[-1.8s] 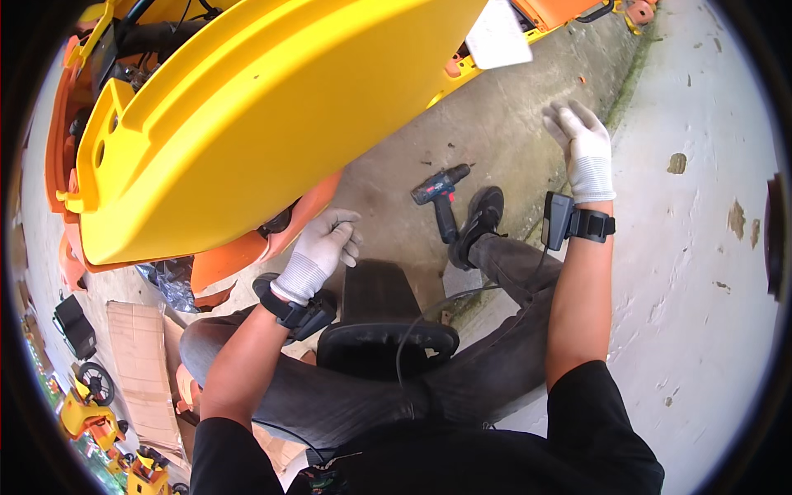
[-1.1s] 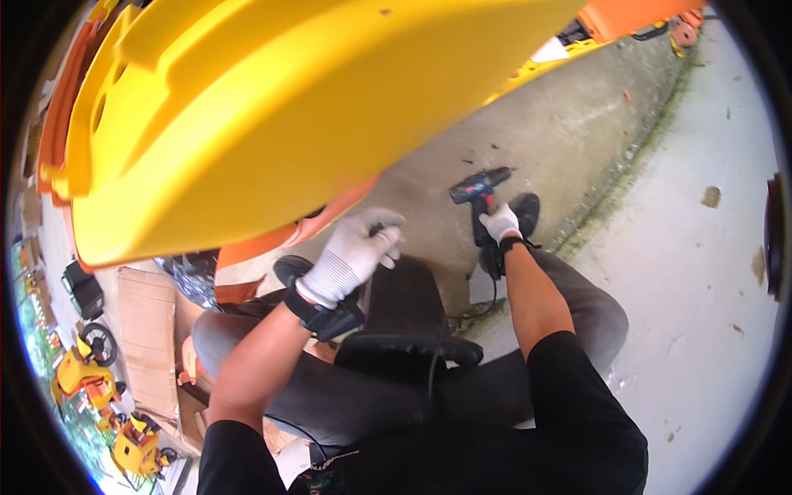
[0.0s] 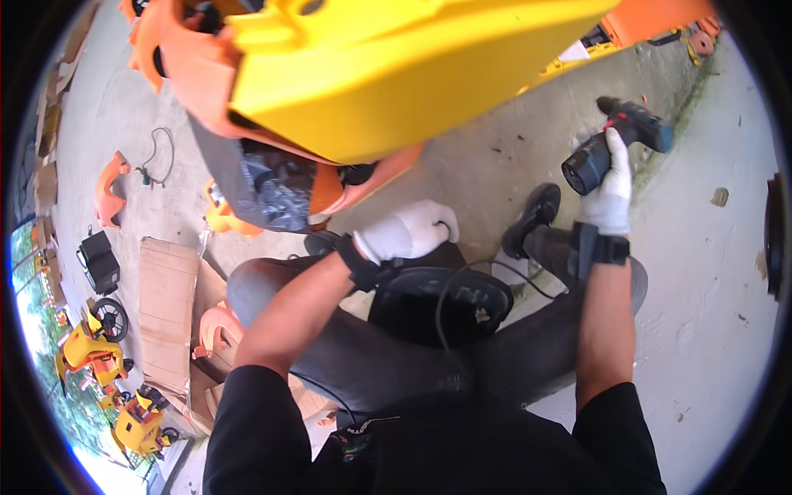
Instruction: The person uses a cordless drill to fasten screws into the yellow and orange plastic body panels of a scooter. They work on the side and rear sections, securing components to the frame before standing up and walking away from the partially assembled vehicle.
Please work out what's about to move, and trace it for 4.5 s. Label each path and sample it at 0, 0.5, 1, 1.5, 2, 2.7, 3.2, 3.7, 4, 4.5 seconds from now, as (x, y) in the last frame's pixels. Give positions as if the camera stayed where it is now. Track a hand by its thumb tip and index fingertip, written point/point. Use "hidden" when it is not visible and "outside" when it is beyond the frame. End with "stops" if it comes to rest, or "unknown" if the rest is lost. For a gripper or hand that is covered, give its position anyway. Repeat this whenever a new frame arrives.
blue and black cordless drill: (619, 136) (623, 141) (608, 138) (611, 128) (642, 128) (655, 217) (675, 262) (571, 325) (516, 316) (531, 256)
black stool: (439, 301) (445, 292) (437, 314) (433, 338) (421, 319) (430, 318) stops
left hand: (446, 233)/(451, 237) (430, 304)/(424, 284) (407, 351)/(400, 347) (402, 381)/(400, 380) (411, 342)/(397, 334) (345, 251)/(348, 249) (398, 404)/(404, 391) (414, 207)/(422, 201) (390, 185)/(402, 187) (398, 170)/(414, 166)
right hand: (611, 132)/(596, 129) (600, 136)/(579, 121) (580, 139)/(571, 137) (583, 126)/(570, 126) (607, 130)/(602, 118) (621, 158)/(613, 133) (628, 190)/(628, 162) (510, 290)/(509, 280) (481, 297)/(483, 291) (495, 241)/(499, 236)

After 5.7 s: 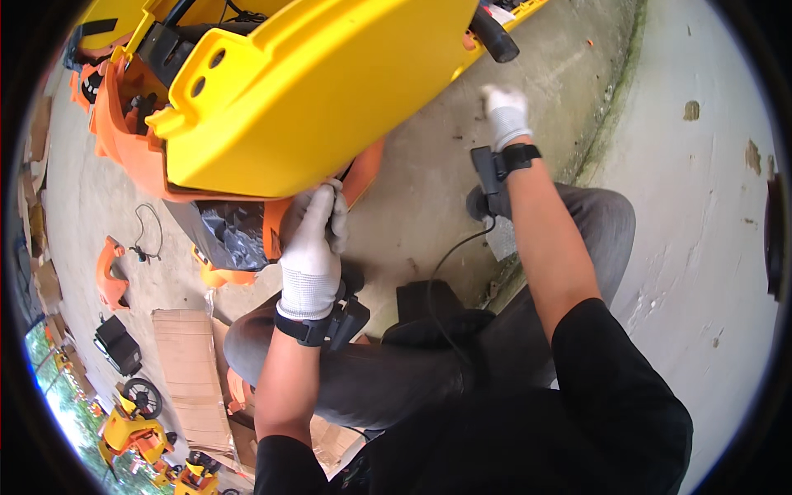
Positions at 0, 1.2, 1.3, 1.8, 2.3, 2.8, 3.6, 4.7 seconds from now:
left hand: (327, 190)/(340, 188) (304, 186)/(312, 199) (306, 186)/(313, 200) (301, 181)/(311, 191) (300, 184)/(310, 190) (298, 181)/(309, 188) (303, 177)/(315, 195) (302, 182)/(316, 202)
right hand: (487, 79)/(487, 83) (440, 78)/(431, 89) (440, 78)/(430, 87) (438, 77)/(428, 83) (435, 85)/(425, 86) (437, 87)/(428, 87) (438, 84)/(425, 86) (465, 26)/(480, 15)

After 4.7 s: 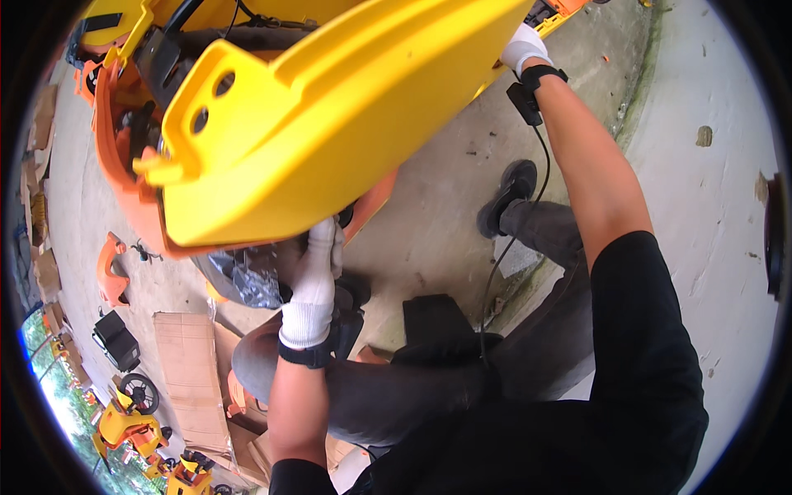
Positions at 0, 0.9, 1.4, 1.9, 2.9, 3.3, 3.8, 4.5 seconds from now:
blue and black cordless drill: hidden (593, 205) (489, 292) (464, 298) (466, 283) (466, 274) (452, 294) (464, 282)
right hand: (488, 39)/(503, 28) (563, 231)/(565, 195) (461, 335)/(458, 314) (445, 342)/(440, 313) (441, 318)/(441, 305) (439, 314)/(439, 291) (440, 312)/(434, 287) (446, 316)/(442, 288)

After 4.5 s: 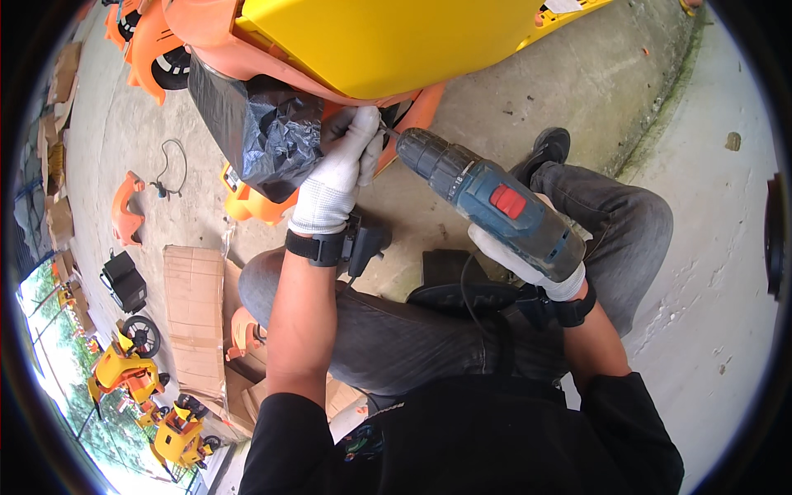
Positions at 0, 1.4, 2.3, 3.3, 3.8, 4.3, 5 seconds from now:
blue and black cordless drill: (497, 208) (504, 193) (634, 202) (623, 217) (542, 255) (470, 247) (474, 240)
small dark screw: hidden (388, 120) (555, 93) (544, 129) (402, 134) (363, 133) (376, 109)
left hand: (371, 103)/(376, 140) (367, 106)/(382, 123) (468, 93)/(477, 95) (486, 65)/(468, 51) (488, 65)/(473, 50) (485, 75)/(470, 55) (453, 59)/(465, 46)
right hand: (477, 239)/(476, 205) (478, 232)/(461, 207) (615, 256)/(596, 217) (590, 266)/(578, 226) (502, 270)/(496, 251) (458, 258)/(456, 234) (462, 249)/(461, 209)

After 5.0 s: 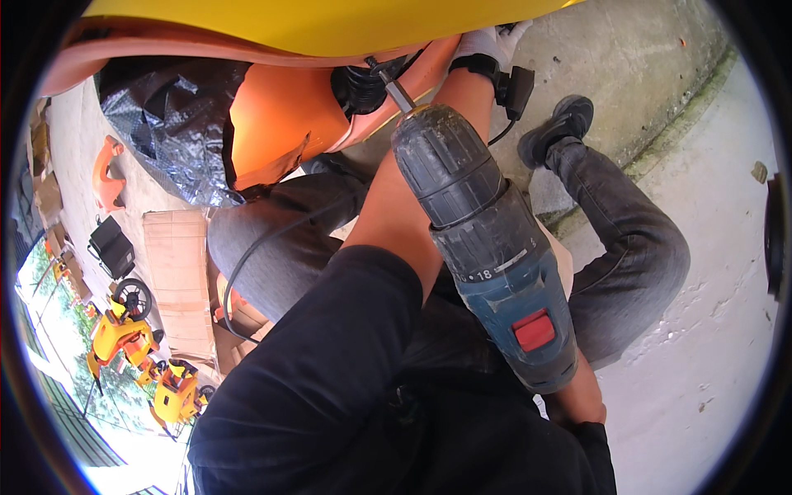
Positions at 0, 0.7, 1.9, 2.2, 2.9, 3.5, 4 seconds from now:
blue and black cordless drill: (493, 257) (458, 259) (462, 266) (457, 258) (465, 253) (644, 221) (657, 225)
small dark screw: (372, 62) (373, 61) (389, 79) (378, 80) hidden hidden hidden
left hand: (474, 4)/outside outside outside (486, 1)/outside (483, 1)/outside (504, 57)/(511, 53) (526, 98)/(526, 103)
right hand: (477, 265)/(482, 214) (462, 262)/(475, 212) (464, 270)/(478, 233) (460, 260)/(472, 227) (473, 245)/(480, 200) (607, 238)/(610, 212) (619, 246)/(620, 209)

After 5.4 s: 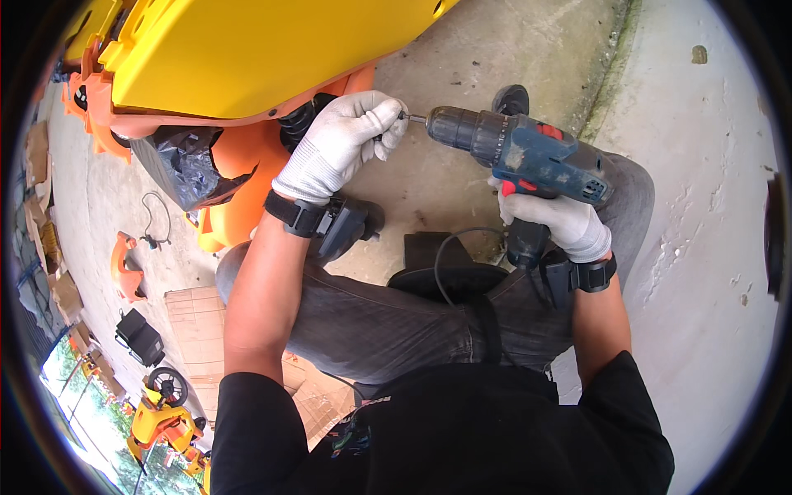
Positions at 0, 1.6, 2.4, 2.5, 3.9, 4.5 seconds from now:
blue and black cordless drill: (526, 161) (478, 142) (463, 124) (462, 122) (445, 108) (427, 101)
small dark screw: (405, 116) (402, 118) (401, 92) (404, 88) (402, 63) (380, 56)
left hand: (394, 101)/(403, 118) (400, 109)/(395, 128) (376, 100)/(389, 108) (377, 103)/(389, 108) (359, 50)/(375, 51) (348, 54)/(368, 54)
right hand: (513, 204)/(505, 183) (459, 162)/(489, 174) (454, 130)/(461, 146) (455, 127)/(460, 144) (435, 108)/(438, 135) (415, 101)/(420, 125)

